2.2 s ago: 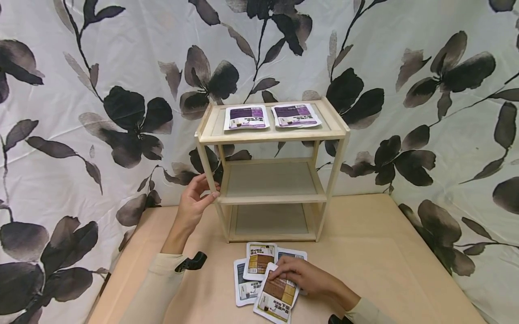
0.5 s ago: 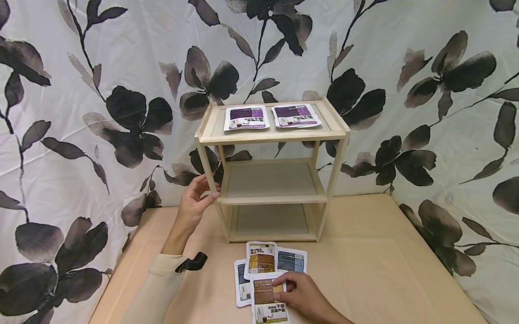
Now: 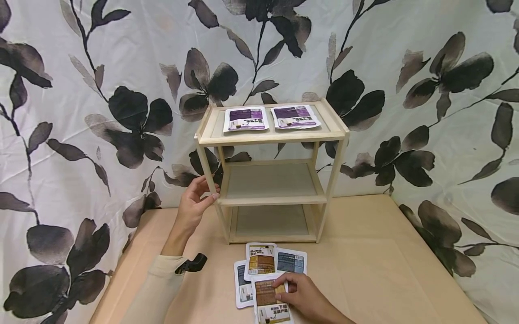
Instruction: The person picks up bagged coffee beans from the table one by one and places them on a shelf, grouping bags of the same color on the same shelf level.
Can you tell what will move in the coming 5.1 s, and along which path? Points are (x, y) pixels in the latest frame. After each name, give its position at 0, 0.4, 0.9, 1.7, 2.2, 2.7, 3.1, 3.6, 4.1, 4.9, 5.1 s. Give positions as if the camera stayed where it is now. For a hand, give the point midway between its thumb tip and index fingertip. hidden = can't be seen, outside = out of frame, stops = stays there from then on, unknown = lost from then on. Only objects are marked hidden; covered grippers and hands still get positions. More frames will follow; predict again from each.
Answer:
brown and yellow coffee bag: (272, 302) (273, 297) (273, 289) (272, 268) (271, 254) (270, 239) (269, 226) (266, 209) (263, 198) (253, 184) (250, 182)
right hand: (280, 293) (280, 288) (282, 278) (283, 255) (283, 240) (283, 225) (282, 214) (280, 199) (276, 189) (266, 175) (264, 174)

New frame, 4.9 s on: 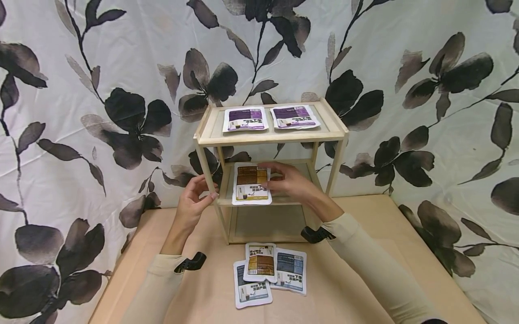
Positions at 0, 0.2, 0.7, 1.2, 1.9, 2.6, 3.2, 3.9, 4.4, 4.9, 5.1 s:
brown and yellow coffee bag: (260, 262) (260, 262) (260, 262) (260, 262) (260, 262) (260, 262) (260, 262) (260, 262) (264, 264) (262, 268) (264, 273)
right hand: (266, 175) (264, 174) (261, 172) (264, 173) (271, 185) (270, 215) (268, 234) (272, 241) (267, 251) (264, 261) (264, 264)

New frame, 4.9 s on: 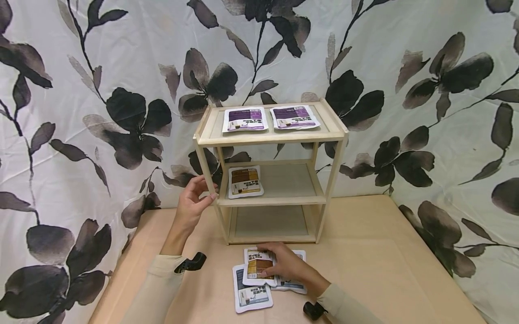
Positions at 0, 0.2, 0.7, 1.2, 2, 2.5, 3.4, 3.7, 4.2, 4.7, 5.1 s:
brown and yellow coffee bag: (260, 266) (261, 271) (261, 271) (262, 271) (262, 268) (263, 268) (267, 260) (266, 259) (268, 254) (269, 246) (272, 236)
right hand: (264, 261) (264, 264) (264, 265) (267, 265) (269, 263) (270, 261) (277, 252) (277, 250) (279, 246) (281, 239) (284, 230)

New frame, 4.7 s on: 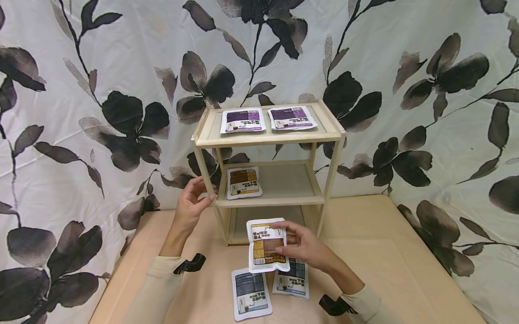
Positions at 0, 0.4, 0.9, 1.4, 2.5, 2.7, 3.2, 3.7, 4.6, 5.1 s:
brown and yellow coffee bag: (268, 246) (270, 236) (276, 222) (281, 205) (283, 185) (282, 183) (282, 179) stops
right hand: (280, 239) (283, 230) (290, 214) (294, 199) (295, 178) (293, 176) (293, 172) (292, 172) (296, 171) (297, 170)

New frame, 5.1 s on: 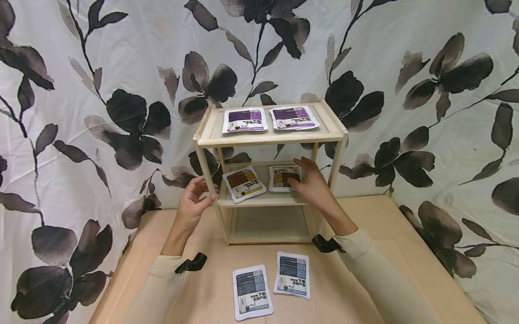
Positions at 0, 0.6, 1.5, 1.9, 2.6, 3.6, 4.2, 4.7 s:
right hand: (298, 170) (296, 175) (284, 205) (275, 229) (265, 254) (264, 274) (260, 281) (258, 284)

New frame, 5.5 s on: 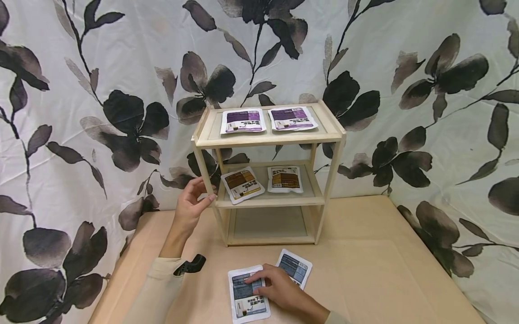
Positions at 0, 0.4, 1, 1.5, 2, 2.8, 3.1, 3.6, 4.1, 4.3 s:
blue and white coffee bag: (248, 294) (250, 293) (254, 285) (257, 273) (259, 259) (258, 238) (255, 231) (252, 225) (250, 223) (249, 222)
right hand: (255, 289) (256, 289) (261, 279) (265, 266) (270, 253) (269, 231) (267, 226) (263, 220) (263, 215) (262, 215)

